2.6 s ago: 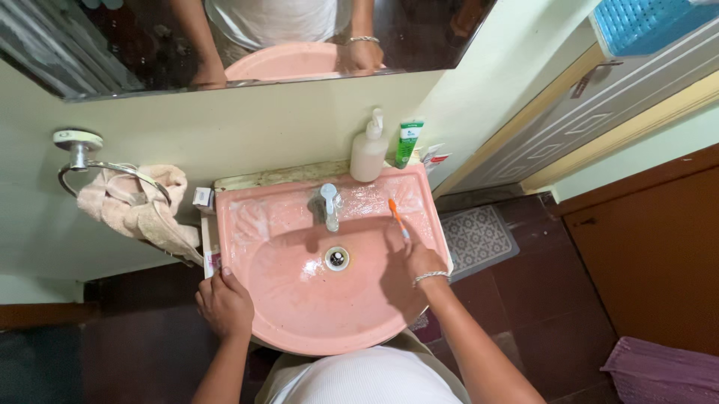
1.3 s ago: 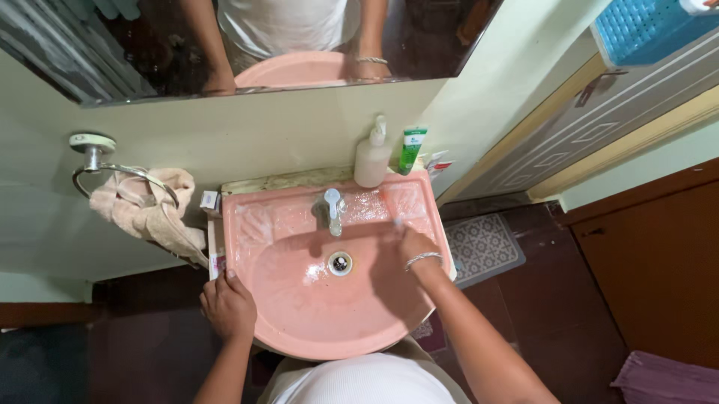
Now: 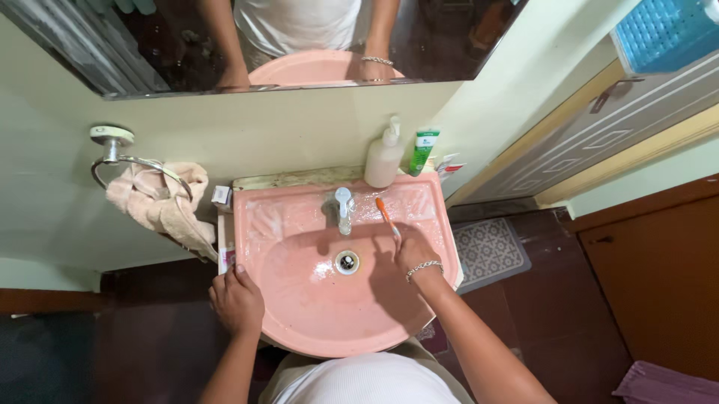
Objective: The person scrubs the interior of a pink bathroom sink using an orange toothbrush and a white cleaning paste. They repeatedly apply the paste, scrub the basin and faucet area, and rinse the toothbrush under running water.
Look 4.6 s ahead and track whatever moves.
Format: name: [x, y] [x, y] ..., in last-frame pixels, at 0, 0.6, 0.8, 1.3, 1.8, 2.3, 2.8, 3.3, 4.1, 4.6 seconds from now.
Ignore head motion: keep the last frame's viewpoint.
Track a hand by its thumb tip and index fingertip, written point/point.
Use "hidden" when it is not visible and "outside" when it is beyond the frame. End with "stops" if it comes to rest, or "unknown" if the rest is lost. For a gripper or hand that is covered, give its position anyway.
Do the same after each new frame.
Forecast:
orange and white toothbrush: [390, 221] [403, 213] [381, 224] [372, 232] [393, 227] [382, 240] [386, 244] [376, 240] [333, 243] [323, 243]
right hand: [398, 234]/[397, 228] [410, 227]/[416, 238] [387, 241]/[395, 246] [385, 251]/[393, 256] [398, 256]/[406, 260] [393, 259]/[398, 262] [398, 261]/[404, 267] [381, 264]/[386, 252] [345, 264]/[340, 276] [337, 266]/[335, 275]

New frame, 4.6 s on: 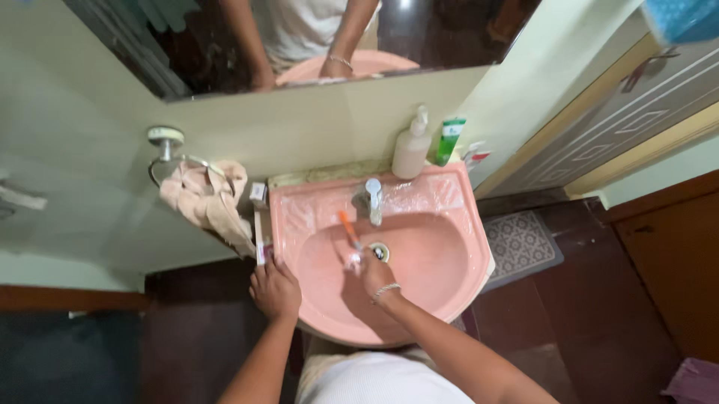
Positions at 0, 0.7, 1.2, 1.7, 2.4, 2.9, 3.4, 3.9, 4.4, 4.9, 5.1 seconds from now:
orange and white toothbrush: [352, 233] [356, 229] [346, 219] [360, 214] [350, 205] [340, 206] [319, 207] [293, 210] [287, 233] [307, 243] [314, 232]
right hand: [366, 256]/[364, 265] [357, 262]/[357, 259] [344, 238]/[343, 248] [361, 232]/[354, 245] [350, 223]/[344, 237] [341, 225]/[335, 238] [326, 224]/[319, 234] [307, 227]/[307, 241] [308, 235]/[311, 246] [327, 242]/[333, 250] [331, 236]/[338, 244]

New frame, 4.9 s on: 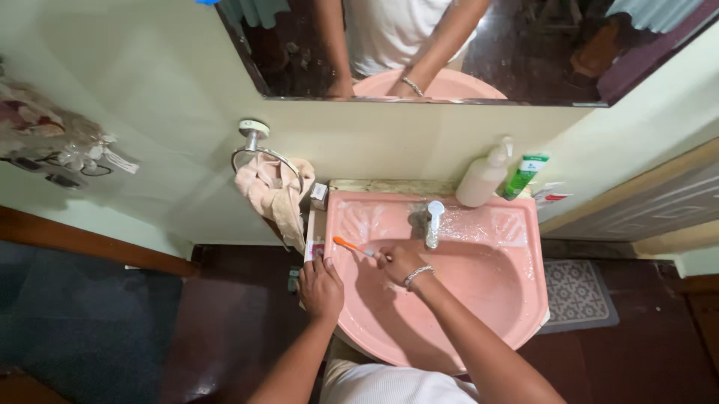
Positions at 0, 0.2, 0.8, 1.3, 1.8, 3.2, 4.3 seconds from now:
orange and white toothbrush: [357, 249] [365, 240] [366, 243] [366, 250] [356, 252] [367, 222] [362, 217]
right hand: [378, 252]/[381, 261] [382, 246]/[387, 255] [385, 254]/[387, 264] [386, 264]/[388, 270] [375, 264]/[377, 272] [379, 238]/[380, 247] [378, 225]/[382, 231]

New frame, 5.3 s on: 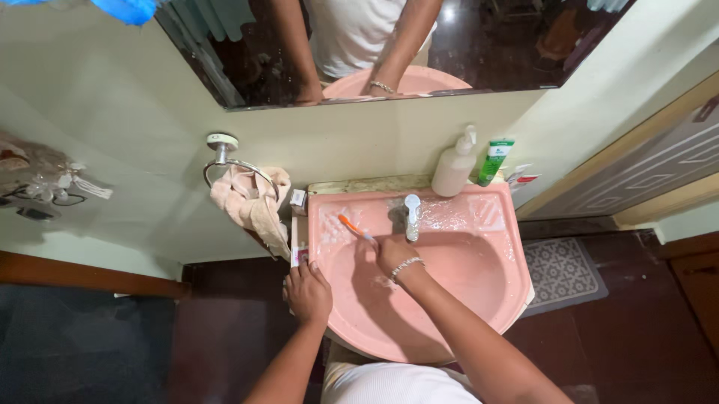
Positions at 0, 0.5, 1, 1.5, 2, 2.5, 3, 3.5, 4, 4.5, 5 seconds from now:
orange and white toothbrush: [358, 231] [367, 247] [352, 251] [346, 252] [348, 274] [354, 263] [371, 247] [361, 251] [376, 254] [373, 243] [391, 224]
left hand: [315, 265]/[306, 262] [314, 266]/[307, 263] [300, 260]/[301, 260] [303, 268]/[305, 259] [309, 269]/[307, 260] [316, 270]/[311, 265] [314, 268]/[307, 268] [304, 258]/[307, 263] [309, 255]/[307, 261] [313, 258]/[313, 264] [317, 261]/[314, 256]
right hand: [374, 242]/[379, 248] [382, 265]/[385, 270] [371, 262]/[373, 273] [371, 258]/[373, 269] [375, 271]/[377, 278] [375, 266]/[381, 275] [389, 258]/[393, 267] [385, 265]/[386, 271] [393, 267]/[394, 270] [388, 260]/[389, 272] [392, 243]/[387, 255]

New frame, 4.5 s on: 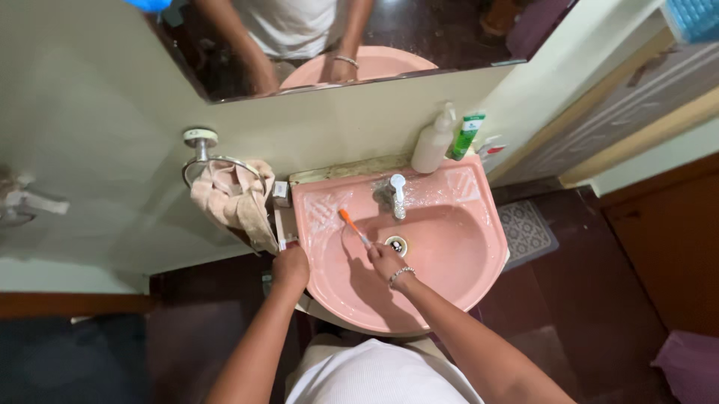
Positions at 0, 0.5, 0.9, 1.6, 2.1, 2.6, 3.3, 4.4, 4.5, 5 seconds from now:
orange and white toothbrush: [356, 230] [373, 209] [351, 211] [379, 224] [374, 231] [380, 244] [410, 227] [406, 225] [414, 223] [414, 222]
left hand: [298, 252]/[299, 258] [302, 254]/[298, 250] [301, 251]/[299, 252] [300, 252]/[299, 253] [294, 251]/[294, 253] [295, 258]/[292, 257] [294, 259]/[293, 256] [300, 269]/[291, 260] stops
right hand: [373, 244]/[374, 256] [376, 227]/[371, 240] [357, 225]/[357, 241] [389, 243]/[386, 250] [386, 252]/[388, 250] [395, 259]/[394, 260] [429, 235]/[428, 238] stops

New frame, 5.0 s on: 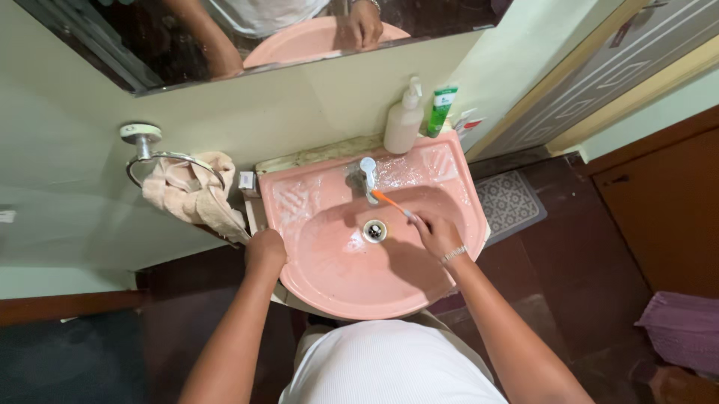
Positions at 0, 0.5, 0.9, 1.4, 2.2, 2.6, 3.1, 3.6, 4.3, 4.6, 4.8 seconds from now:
orange and white toothbrush: [395, 205] [391, 203] [390, 205] [393, 200] [385, 202] [378, 198] [380, 205] [384, 209] [382, 208] [381, 207] [386, 217]
right hand: [414, 218]/[413, 222] [409, 215]/[407, 216] [409, 218]/[409, 218] [409, 211]/[408, 212] [387, 224]/[385, 232] [381, 214]/[378, 229] [384, 222]/[379, 239] [386, 229]/[383, 245] [385, 225]/[382, 243] [381, 227]/[379, 243] [387, 234]/[384, 253]

